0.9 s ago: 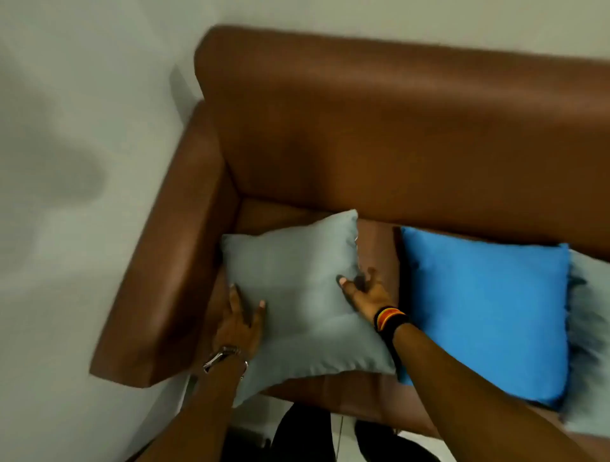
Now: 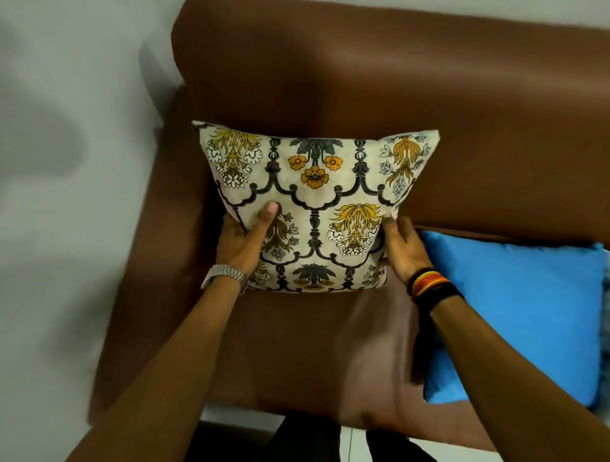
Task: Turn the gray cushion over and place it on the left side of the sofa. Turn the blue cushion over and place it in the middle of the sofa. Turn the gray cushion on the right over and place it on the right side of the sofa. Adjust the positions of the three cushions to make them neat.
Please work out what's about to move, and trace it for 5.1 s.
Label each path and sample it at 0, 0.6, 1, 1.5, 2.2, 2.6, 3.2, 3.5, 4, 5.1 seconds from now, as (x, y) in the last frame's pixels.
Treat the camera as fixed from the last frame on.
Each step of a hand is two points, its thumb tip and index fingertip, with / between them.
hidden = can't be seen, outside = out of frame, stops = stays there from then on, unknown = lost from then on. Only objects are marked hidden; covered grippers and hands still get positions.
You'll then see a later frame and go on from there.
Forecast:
gray cushion with cream floral front: (315, 208) (279, 226) stops
blue cushion with fan-patterned front: (519, 319) (513, 321) (532, 344) (543, 250) (532, 247) (532, 247) (532, 247) (532, 247) (532, 247) (543, 252)
gray cushion with cream floral front: (606, 333) (606, 333) (606, 333) (606, 333) (590, 343) outside outside outside outside outside
left hand: (274, 204)/(243, 198) (471, 328)/(431, 304) (493, 313)/(457, 306) (531, 238)/(481, 233) outside outside outside outside outside (527, 274)/(454, 258)
right hand: (380, 207)/(379, 223) (559, 311)/(564, 304) outside/(597, 327) outside outside outside outside outside outside outside/(594, 269)

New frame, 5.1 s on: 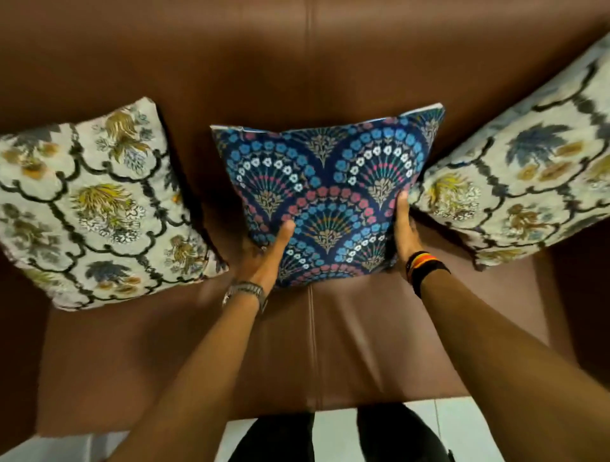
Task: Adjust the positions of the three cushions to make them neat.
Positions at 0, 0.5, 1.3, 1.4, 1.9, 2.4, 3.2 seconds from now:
gray cushion with cream floral front: (103, 211) (103, 211) (103, 211) (103, 211) (107, 198) (70, 176) (109, 207)
blue cushion with fan-patterned front: (327, 198) (288, 189) (324, 162) (324, 162) (324, 162) (324, 162) (312, 157)
left hand: (294, 222)/(262, 223) (258, 223)/(278, 242) (184, 272)/(202, 282) (136, 276)/(150, 290) (12, 228)/(39, 236) (16, 229)/(90, 238) (285, 202)/(292, 213)
right hand: (399, 186)/(401, 207) (342, 167)/(352, 164) (384, 226)/(401, 207) (313, 250)/(326, 229) (73, 196)/(161, 189) (17, 162)/(86, 127) (368, 158)/(417, 146)

